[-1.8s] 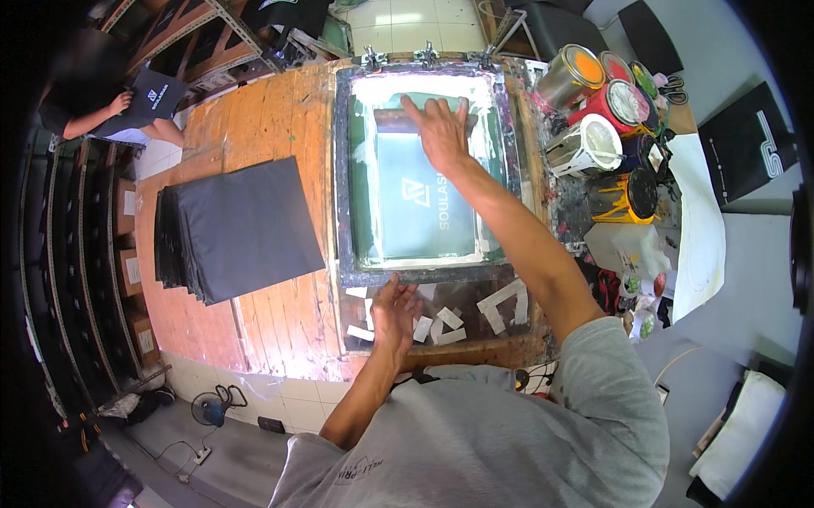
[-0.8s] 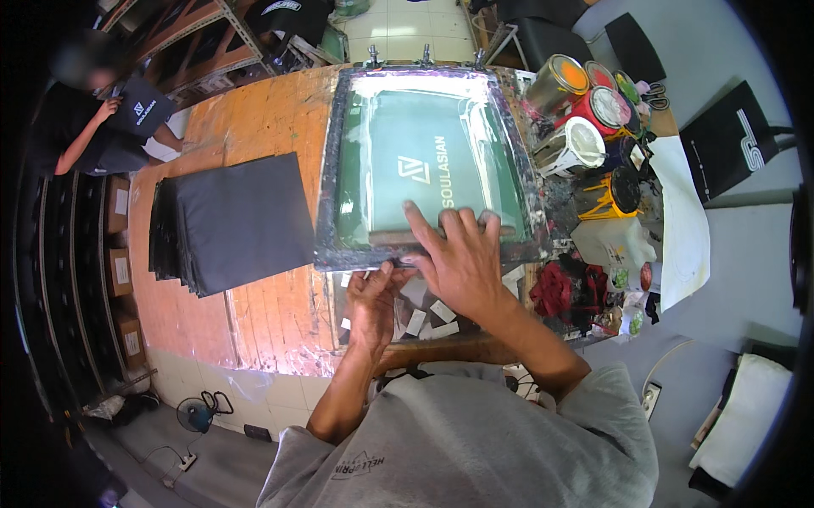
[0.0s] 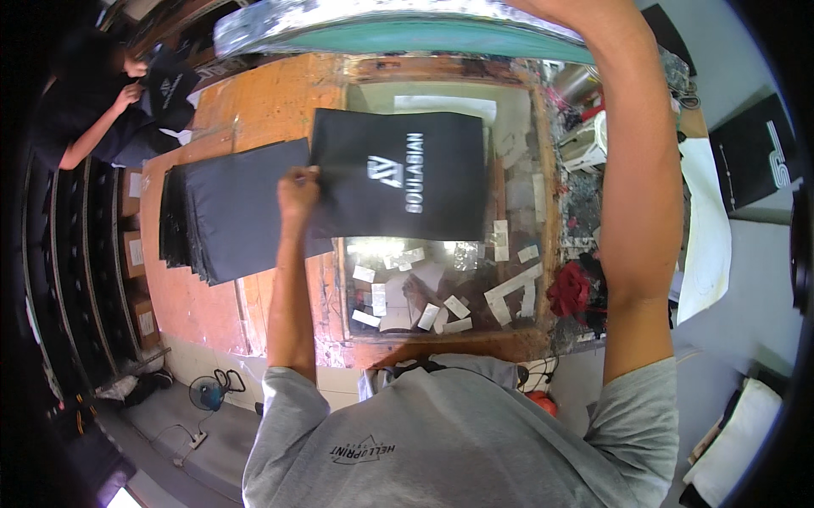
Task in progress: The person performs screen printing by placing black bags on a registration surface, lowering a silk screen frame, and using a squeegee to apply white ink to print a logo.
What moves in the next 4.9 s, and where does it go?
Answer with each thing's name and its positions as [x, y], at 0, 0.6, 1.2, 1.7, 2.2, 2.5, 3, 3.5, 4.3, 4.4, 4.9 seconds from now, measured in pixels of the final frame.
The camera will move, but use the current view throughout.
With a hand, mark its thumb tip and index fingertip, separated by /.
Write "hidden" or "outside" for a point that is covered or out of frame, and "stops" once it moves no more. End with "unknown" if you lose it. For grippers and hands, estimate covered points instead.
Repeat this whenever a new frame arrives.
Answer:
green silk screen frame: [420, 30] [425, 39] [417, 39] [403, 43] [435, 41] [438, 45] [398, 45] [448, 165] [441, 159] stops
wooden squeegee: hidden hidden hidden outside outside outside outside [441, 226] [437, 97] [442, 97] [442, 132]
black bag: [399, 175] [141, 99] [141, 99] [141, 99] [141, 99] [141, 99] [141, 99] [141, 99] [141, 99] [141, 99] hidden
black bag: [247, 211] [267, 244] [278, 217] [431, 174] [454, 181] [455, 184] [453, 187] hidden hidden hidden hidden
left hand: [311, 167]/[306, 177] [325, 234]/[315, 234] [340, 232]/[334, 222] [482, 209]/[475, 178] [467, 232]/[454, 197] [467, 239]/[454, 204] [470, 235]/[458, 198] [393, 258]/[403, 259] [401, 263]/[402, 266] stops
right hand: outside outside outside outside outside outside outside [442, 227]/[425, 195] [445, 104]/[418, 78] [451, 98]/[424, 72] [455, 136]/[420, 111]

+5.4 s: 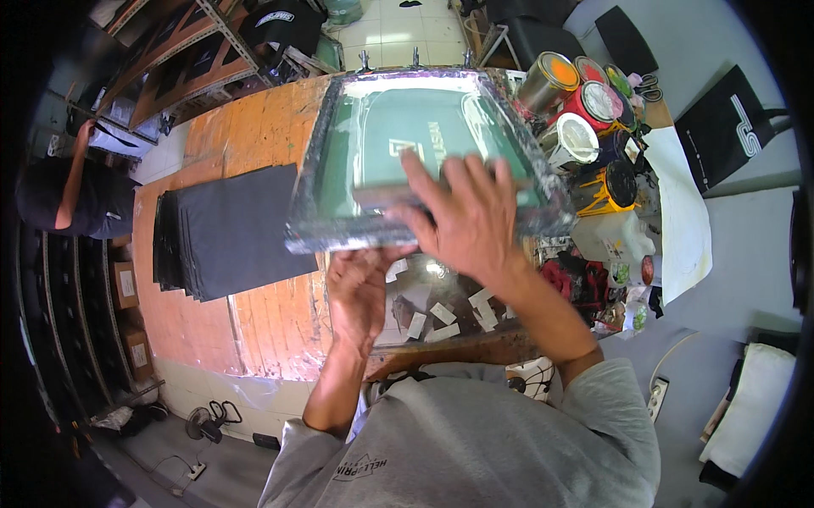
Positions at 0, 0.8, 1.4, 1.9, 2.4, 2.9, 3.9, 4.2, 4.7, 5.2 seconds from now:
green silk screen frame: [424, 159] [387, 46] [381, 59] [374, 68] [390, 53] [392, 65] [375, 66] [422, 150] [415, 177] [418, 174]
wooden squeegee: [435, 197] hidden hidden [355, 15] outside [372, 4] [347, 6] [401, 123] [425, 244] [414, 136]
black bag: hidden [294, 201] [146, 86] stops
black bag: [244, 231] [244, 231] [248, 232] [385, 200] [410, 192] [412, 193] [414, 196] [419, 226] hidden hidden
left hand: [364, 254]/[377, 240] [227, 218]/[218, 223] [299, 251]/[296, 253] [448, 229]/[448, 204] [448, 237]/[436, 206] [447, 237]/[438, 207] [450, 246]/[438, 215] [426, 256]/[400, 220] [382, 265]/[392, 274] [387, 273]/[390, 277]
right hand: [398, 209]/[407, 153] outside outside outside outside [392, 0]/[417, 13] outside/[405, 7] [387, 117]/[399, 89] [427, 243]/[404, 215] [416, 139]/[392, 116]

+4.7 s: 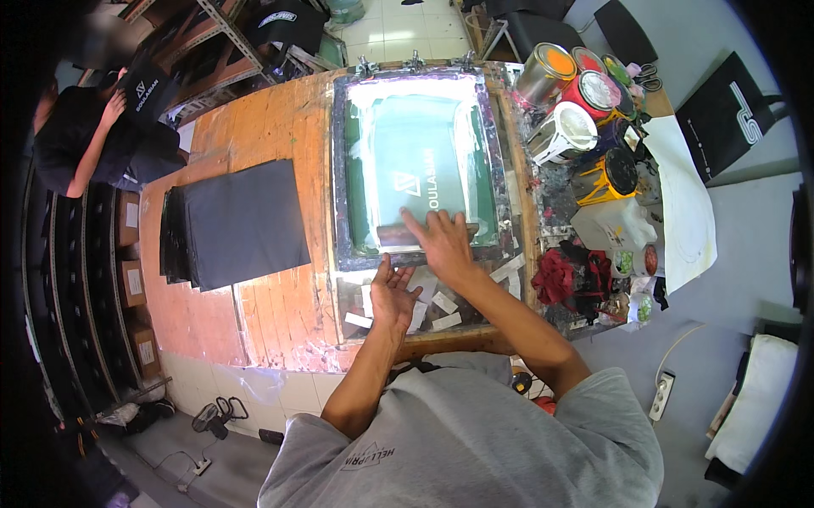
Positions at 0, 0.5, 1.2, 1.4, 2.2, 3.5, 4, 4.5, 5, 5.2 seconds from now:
green silk screen frame: [416, 168] [419, 166] [416, 164] [415, 162] [382, 45] [382, 56] [393, 44] [399, 52] [386, 54] [377, 53]
wooden squeegee: [426, 234] [414, 129] [419, 181] [429, 228] hidden hidden outside outside outside outside
black bag: hidden hidden hidden hidden [406, 185] [158, 103] stops
black bag: [248, 222] [248, 222] [248, 222] [248, 222] [248, 222] [335, 211] [416, 183] stops
left hand: [384, 254]/[395, 265] [389, 262]/[393, 267] [393, 265]/[391, 269] [388, 259]/[387, 254] [326, 188]/[318, 194] [396, 226]/[382, 201] [460, 223]/[452, 193] [452, 236]/[442, 207] stops
right hand: [428, 232]/[405, 205] [416, 131]/[392, 109] [428, 184]/[393, 159] [422, 236]/[399, 201] outside outside outside outside/[414, 3] outside/[408, 8] outside/[396, 7]

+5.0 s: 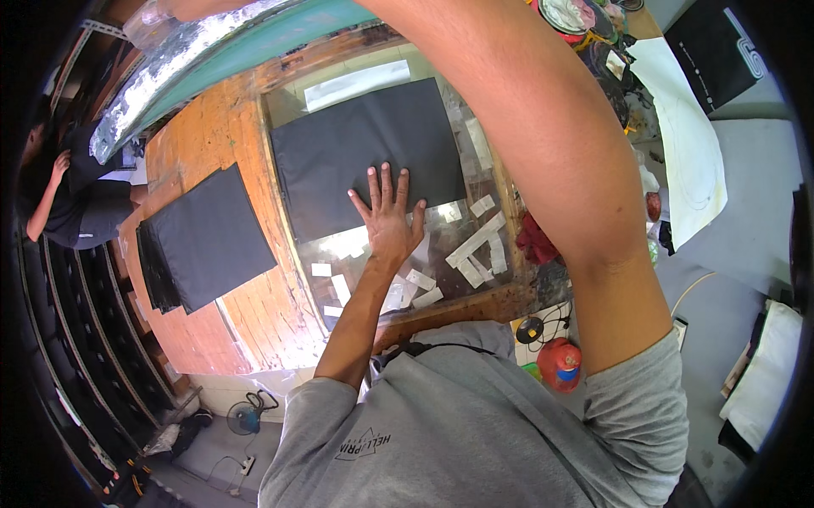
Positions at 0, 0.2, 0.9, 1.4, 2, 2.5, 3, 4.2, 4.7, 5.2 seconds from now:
green silk screen frame: [223, 57] [224, 54] [356, 142] [363, 139] [367, 137] [325, 128] [216, 38] [241, 45] [240, 49] [223, 54]
wooden squeegee: [153, 23] [156, 25] [371, 204] [372, 179] [357, 125] [326, 171] hidden hidden hidden hidden
black bag: [369, 159] [367, 160] hidden hidden hidden hidden [327, 153] [78, 214] stops
black bag: [216, 236] [216, 236] [216, 236] [216, 236] [216, 236] [216, 236] [216, 236] [221, 246] [222, 243] [254, 239]
left hand: [421, 202]/[403, 171] [421, 203]/[402, 170] [336, 256]/[353, 240] [354, 245]/[362, 244] [356, 251]/[364, 250] [298, 248]/[301, 228] [290, 180]/[283, 188] [294, 243]/[285, 246] [290, 243]/[284, 246] [318, 224]/[306, 211]
right hand: outside [165, 8]/outside [371, 205]/[339, 179] [379, 177]/[341, 160] [366, 131]/[329, 107] [293, 192]/[276, 129] outside outside outside outside

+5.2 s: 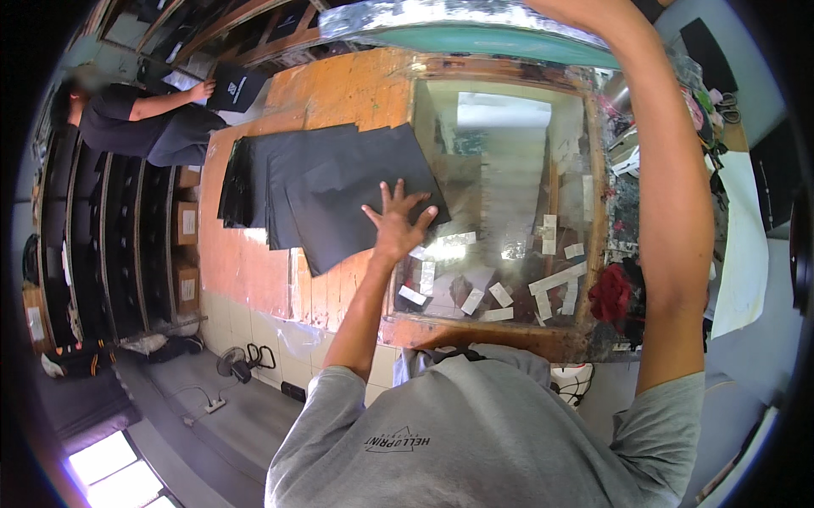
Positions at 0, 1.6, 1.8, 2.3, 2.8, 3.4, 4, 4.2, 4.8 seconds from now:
green silk screen frame: [471, 28] [490, 30] [484, 28] [495, 37] [507, 138] [498, 151] stops
wooden squeegee: hidden outside outside outside [503, 168] [494, 67] [501, 216] [502, 208] [499, 111]
black bag: [366, 197] [494, 175] [494, 175] [492, 174] hidden hidden hidden hidden hidden
left hand: [426, 211]/[418, 195] [518, 231]/[517, 201] [519, 231]/[517, 201] [520, 231]/[519, 199] [461, 248]/[458, 223] [461, 257]/[461, 261] [463, 245]/[466, 245] [458, 242]/[465, 243] [458, 249]/[460, 249]
right hand: outside outside outside outside [502, 169]/[493, 135] [500, 76]/[483, 60] [505, 222]/[487, 188] [502, 217]/[483, 185] [503, 113]/[480, 92]

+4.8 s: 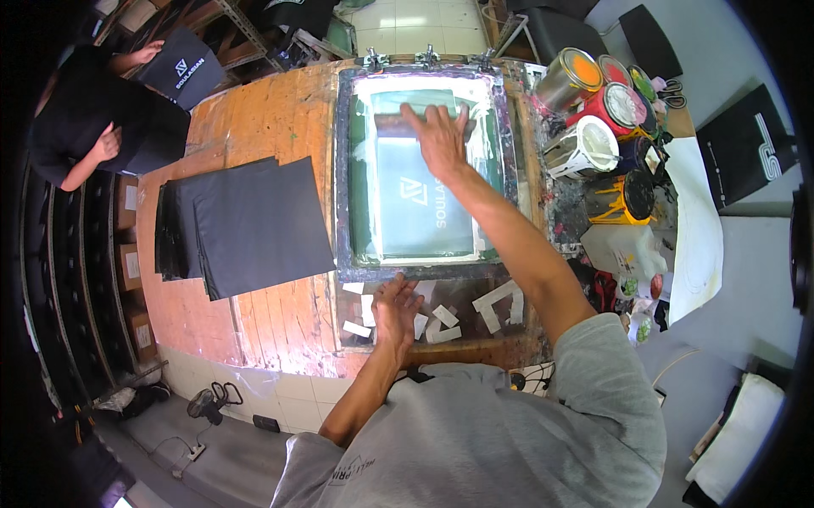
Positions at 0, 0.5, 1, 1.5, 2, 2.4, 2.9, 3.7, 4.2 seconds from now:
green silk screen frame: [427, 171] [424, 173] [423, 173] [415, 93] [424, 33] [400, 42] [399, 46] [400, 40] [407, 50]
wooden squeegee: [424, 126] [436, 86] [435, 245] [413, 65] outside outside outside outside outside
black bag: hidden hidden hidden [424, 199] [337, 181] [183, 97] [183, 97] [183, 97] hidden
black bag: [267, 229] [267, 229] [267, 229] [267, 229] [267, 229] [280, 260] [290, 230] [421, 191] [419, 194]
left hand: [395, 276]/[397, 273] [396, 280]/[395, 282] [393, 274]/[391, 268] [346, 191]/[332, 197] [248, 204]/[242, 206] [322, 253]/[312, 255] [357, 249]/[350, 242] [468, 220]/[456, 185] [458, 244]/[443, 210]
right hand: [428, 128]/[403, 109] [447, 96]/[423, 73] [431, 256]/[407, 219] [395, 78]/[412, 22] outside outside outside outside outside

